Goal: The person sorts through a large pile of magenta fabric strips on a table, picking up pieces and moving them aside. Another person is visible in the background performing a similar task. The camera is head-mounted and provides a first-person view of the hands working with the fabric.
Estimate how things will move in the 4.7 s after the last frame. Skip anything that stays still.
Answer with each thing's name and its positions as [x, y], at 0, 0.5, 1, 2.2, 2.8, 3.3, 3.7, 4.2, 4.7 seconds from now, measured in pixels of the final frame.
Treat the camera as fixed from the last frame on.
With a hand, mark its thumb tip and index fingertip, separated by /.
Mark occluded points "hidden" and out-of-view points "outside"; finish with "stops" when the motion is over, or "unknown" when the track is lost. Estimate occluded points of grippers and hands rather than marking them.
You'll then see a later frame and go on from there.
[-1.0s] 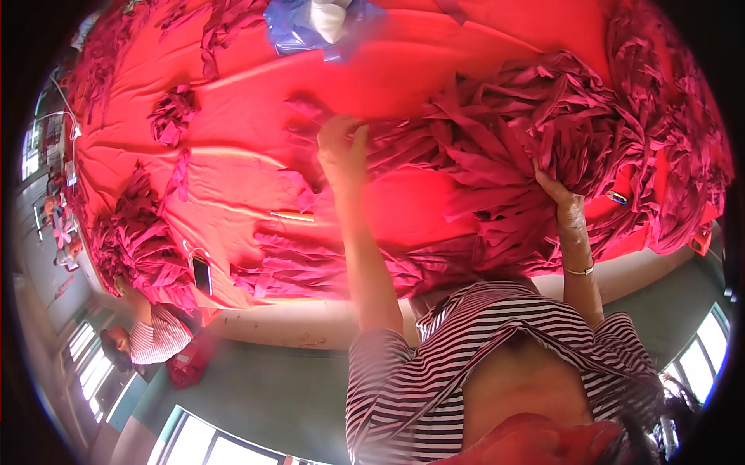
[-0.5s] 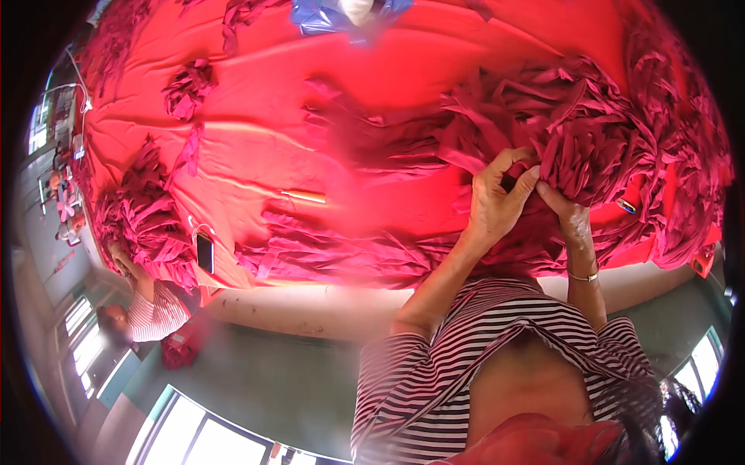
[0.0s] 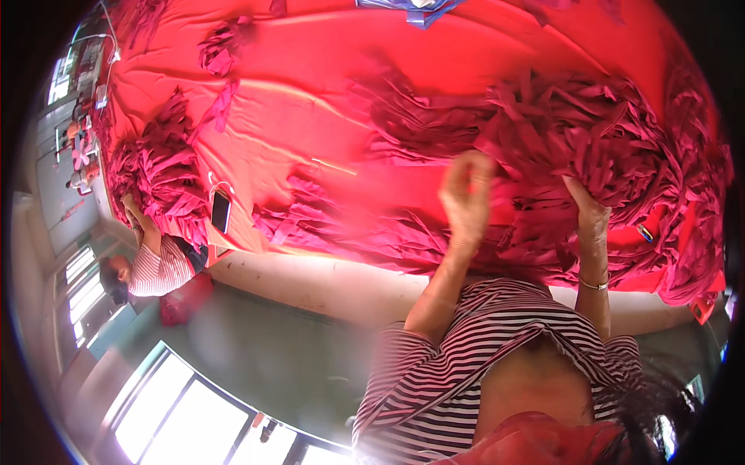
large bundle of magenta fabric strips: [576, 145] [572, 150] [573, 153] [583, 161] [582, 155] [575, 152] [572, 152] stops
magenta fabric strip: hidden [397, 182] [404, 162] [458, 189] [545, 154] hidden hidden hidden hidden
left hand: [476, 163]/[474, 160] [371, 185]/[367, 186] [403, 163]/[393, 168] [469, 189]/[473, 178] [537, 183]/[530, 150] [370, 147]/[383, 153] [384, 106]/[373, 110] [385, 108]/[382, 110] [360, 119]/[359, 116]
right hand: [574, 187]/[573, 169] [577, 186]/[585, 172] [576, 190]/[584, 174] [579, 216]/[576, 202] [581, 202]/[565, 180] [588, 220]/[605, 193] [581, 219]/[590, 198] [578, 213]/[570, 205] [572, 221]/[572, 207]

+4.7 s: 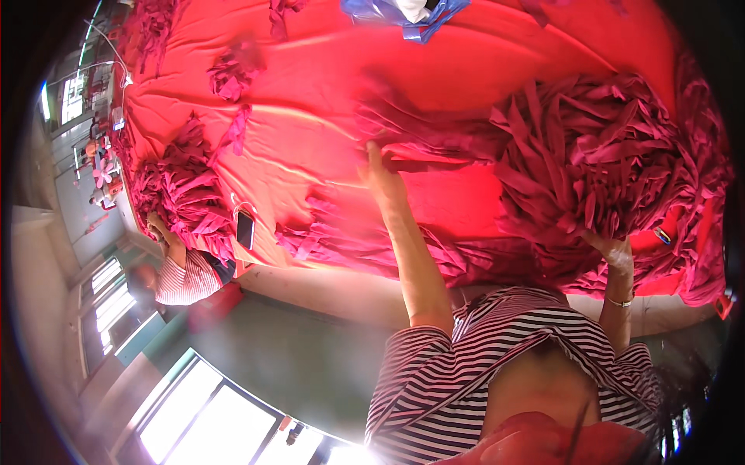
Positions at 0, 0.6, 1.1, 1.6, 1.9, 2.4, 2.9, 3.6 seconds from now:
large bundle of magenta fabric strips: [580, 160] [582, 159] [589, 157] [571, 154] [572, 155] [579, 152] [587, 149] [566, 133]
small bunch of magenta fabric strips: [417, 134] [415, 115] [556, 185] hidden hidden hidden hidden hidden
narrow magenta fabric strip: hidden hidden [414, 136] [414, 136] [394, 101] [503, 141] hidden hidden
magenta fabric strip: hidden hidden hidden hidden [363, 124] [363, 124] [405, 134] [536, 157]
left hand: [370, 140]/[370, 137] [371, 71]/[375, 82] [560, 168]/[564, 156] [390, 107]/[382, 115] [405, 100]/[399, 104] [493, 140]/[488, 135] [401, 119]/[395, 127] [524, 170]/[526, 160]
right hand: [586, 230]/[584, 218] [585, 225]/[576, 219] [571, 217]/[577, 189] [567, 206]/[574, 174] [578, 200]/[583, 173] [580, 190]/[577, 168] [623, 188]/[626, 175] [556, 170]/[558, 148]

